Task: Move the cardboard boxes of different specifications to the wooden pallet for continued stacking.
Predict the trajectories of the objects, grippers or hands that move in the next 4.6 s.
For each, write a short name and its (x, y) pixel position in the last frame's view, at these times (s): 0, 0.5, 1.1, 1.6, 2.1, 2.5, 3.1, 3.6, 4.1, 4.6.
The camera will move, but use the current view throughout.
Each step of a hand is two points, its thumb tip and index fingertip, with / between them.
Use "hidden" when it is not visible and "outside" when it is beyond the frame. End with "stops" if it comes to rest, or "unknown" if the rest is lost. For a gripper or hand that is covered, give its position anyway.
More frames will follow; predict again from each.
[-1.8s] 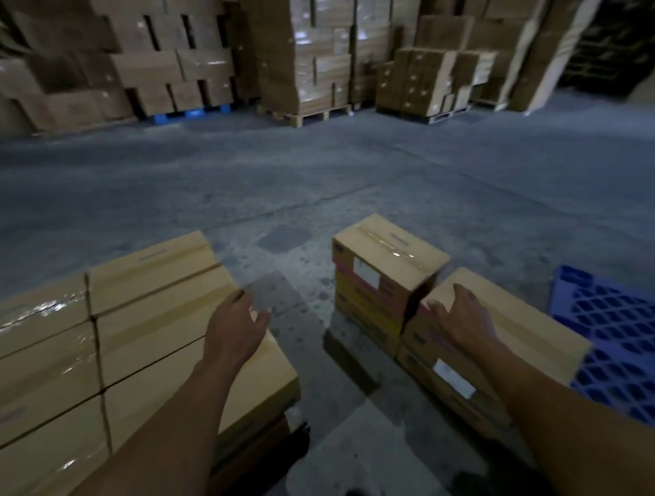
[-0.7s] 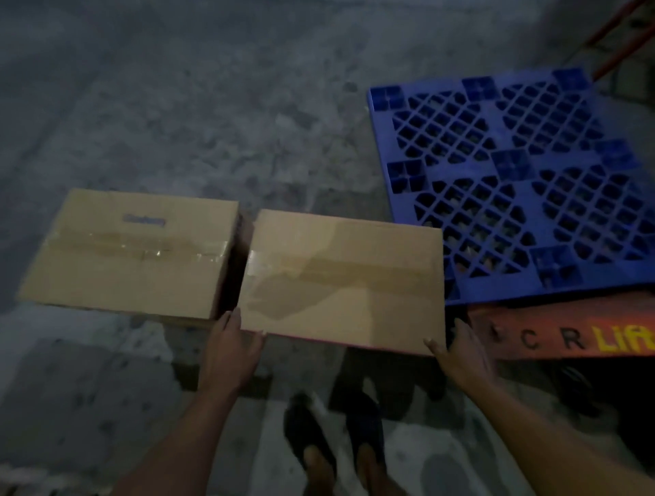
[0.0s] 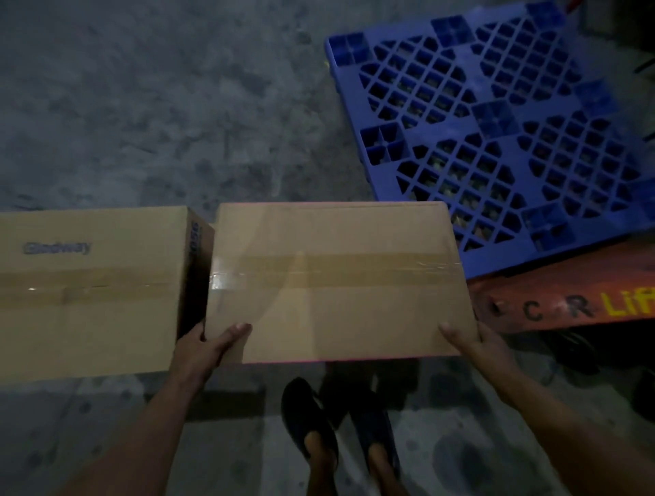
cardboard box with pink top stripe: (338, 281) (369, 239) hidden hidden hidden hidden hidden hidden hidden hidden
left hand: (242, 324)/(229, 320) (181, 274)/(161, 256) unknown
right hand: (441, 325)/(447, 322) (569, 195)/(555, 223) unknown

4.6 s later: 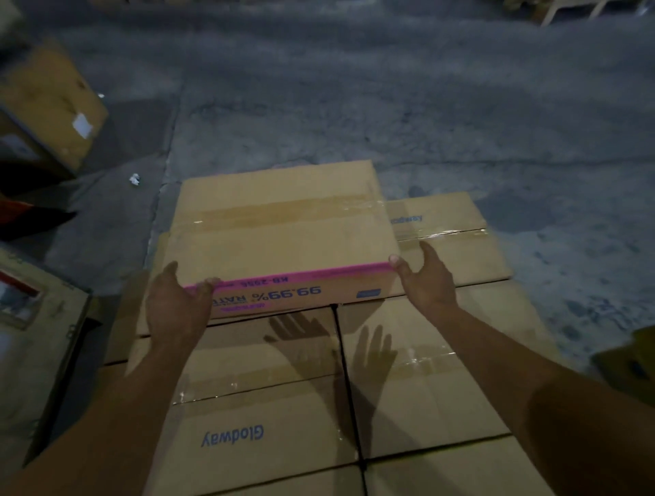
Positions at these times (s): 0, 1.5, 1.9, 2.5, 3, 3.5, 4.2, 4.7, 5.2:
cardboard box with pink top stripe: (285, 235) hidden hidden hidden hidden hidden (249, 239) stops

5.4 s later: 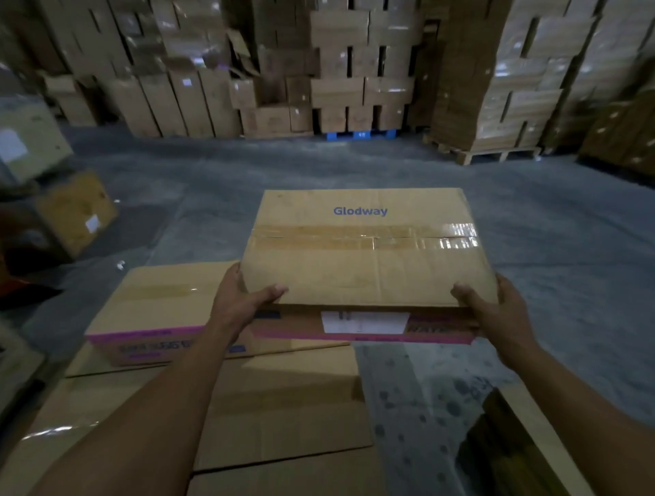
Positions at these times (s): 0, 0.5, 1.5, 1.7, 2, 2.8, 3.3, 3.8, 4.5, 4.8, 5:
Glodway box with pink bottom stripe and white label: (363, 262) (334, 265) (316, 284) (317, 285) (319, 283) (416, 316) stops
Glodway box with yellow stripe: (522, 440) (522, 440) (522, 440) (522, 440) (522, 440) (522, 440) (522, 440) (522, 440) (522, 440) (522, 440) (563, 468)
left hand: (288, 288)/(262, 269) (281, 293)/(260, 291) (269, 314)/(250, 304) (269, 314)/(250, 303) (274, 312)/(262, 298) (443, 293)/(414, 276) outside/(629, 282) outside (539, 399)/(538, 383) (527, 405)/(517, 384) (533, 408)/(519, 385)
right hand: (454, 284)/(475, 274) (388, 267)/(402, 265) (365, 291)/(382, 291) (368, 296)/(384, 294) (366, 297)/(385, 296) (558, 302)/(583, 290) outside outside outside outside outside

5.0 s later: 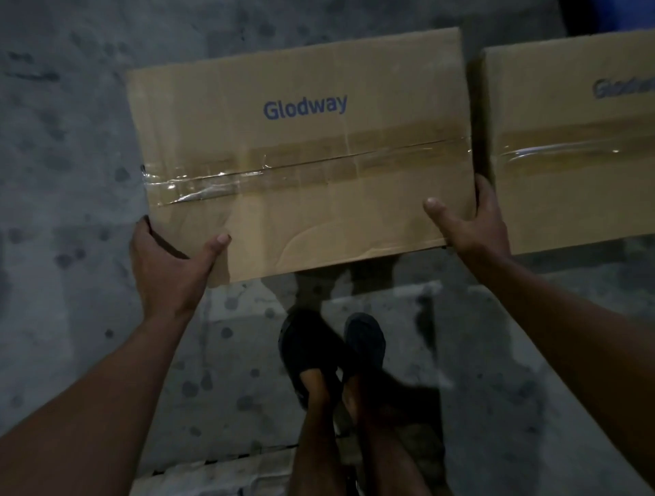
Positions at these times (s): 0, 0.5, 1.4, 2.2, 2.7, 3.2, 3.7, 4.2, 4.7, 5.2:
Glodway box with yellow stripe: (305, 159) (313, 160) hidden hidden hidden hidden hidden hidden hidden outside
left hand: (225, 232)/(165, 216) (193, 245)/(139, 207) unknown
right hand: (426, 198)/(465, 176) (445, 201)/(499, 148) unknown

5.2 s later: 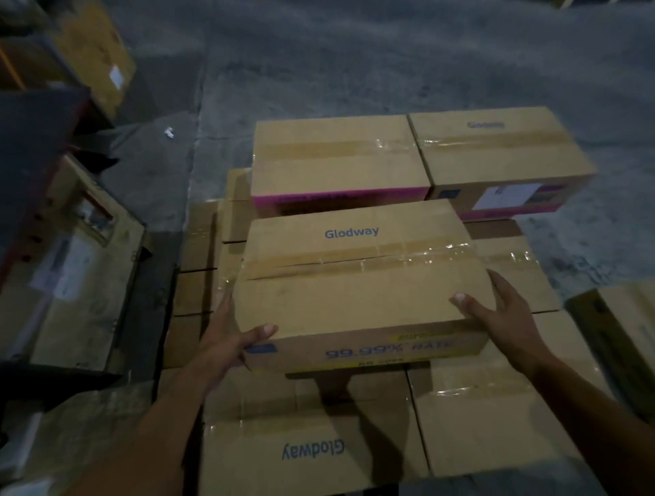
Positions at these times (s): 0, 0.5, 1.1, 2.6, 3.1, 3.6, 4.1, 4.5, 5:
Glodway box with yellow stripe: (358, 286) (361, 261) (362, 260) (333, 275) stops
left hand: (280, 329)/(252, 282) (297, 309)/(265, 267) (301, 307)/(265, 272) (293, 324)/(260, 293) (601, 418)/(557, 341) outside outside outside outside
right hand: (455, 292)/(468, 268) (440, 290)/(456, 267) (439, 281)/(452, 261) (475, 314)/(500, 287) outside outside outside outside outside

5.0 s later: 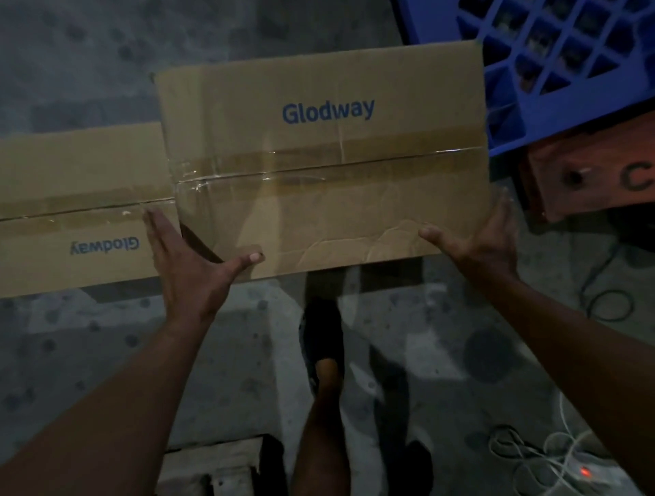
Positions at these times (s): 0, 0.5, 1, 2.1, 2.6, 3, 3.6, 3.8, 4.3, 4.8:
Glodway box with grey stripe and white label: (327, 162) (325, 179) hidden hidden hidden hidden hidden hidden hidden outside
left hand: (259, 252)/(158, 212) (146, 232)/(139, 209) unknown
right hand: (422, 229)/(500, 192) (511, 196)/(537, 170) unknown

